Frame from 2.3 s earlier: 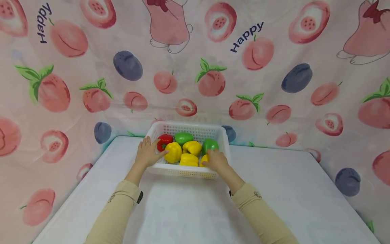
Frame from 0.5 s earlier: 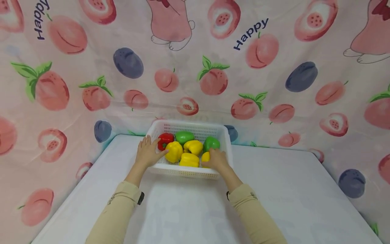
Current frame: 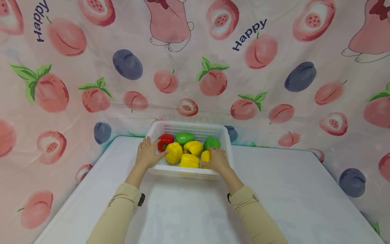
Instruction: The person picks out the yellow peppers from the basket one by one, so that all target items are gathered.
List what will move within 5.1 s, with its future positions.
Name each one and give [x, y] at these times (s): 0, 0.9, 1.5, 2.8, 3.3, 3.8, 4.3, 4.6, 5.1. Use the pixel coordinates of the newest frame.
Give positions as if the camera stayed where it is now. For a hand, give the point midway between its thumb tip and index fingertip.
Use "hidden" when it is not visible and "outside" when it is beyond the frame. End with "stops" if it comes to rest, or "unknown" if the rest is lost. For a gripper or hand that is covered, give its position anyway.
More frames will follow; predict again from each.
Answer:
yellow bell pepper: [207, 158] [206, 157] [206, 156] [206, 153] [206, 151] [207, 150] [207, 149] [207, 150] [210, 154]
right hand: [206, 156] [204, 153] [205, 152] [205, 149] [205, 147] [206, 146] [206, 146] [206, 147] [209, 150]

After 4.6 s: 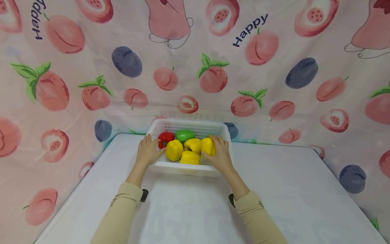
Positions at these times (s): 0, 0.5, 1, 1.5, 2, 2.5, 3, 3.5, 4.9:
yellow bell pepper: [208, 147] [210, 151] [214, 152] [217, 152] [224, 151] [232, 150] [240, 149] [247, 149] [241, 152]
left hand: [164, 145] [161, 142] [158, 143] stops
right hand: [207, 144] [209, 147] [213, 149] [216, 149] [222, 149] [231, 148] [238, 147] [246, 146] [240, 149]

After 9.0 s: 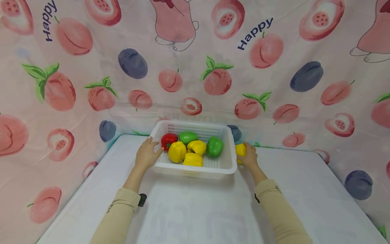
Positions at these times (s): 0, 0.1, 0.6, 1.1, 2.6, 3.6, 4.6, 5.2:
right hand: [241, 149] [241, 149] [243, 149] [245, 146] [236, 138] [218, 140] [208, 145] [201, 148]

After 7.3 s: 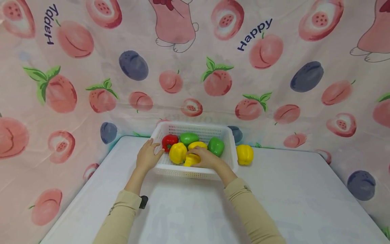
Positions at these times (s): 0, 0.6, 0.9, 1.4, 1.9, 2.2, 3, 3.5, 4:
yellow bell pepper: [193, 161] [193, 161] [193, 161] [193, 162] [192, 161] [190, 159] [192, 154] [193, 148] [194, 146]
right hand: [189, 160] [190, 160] [191, 161] [190, 161] [189, 160] [189, 157] [190, 151] [193, 146] [194, 143]

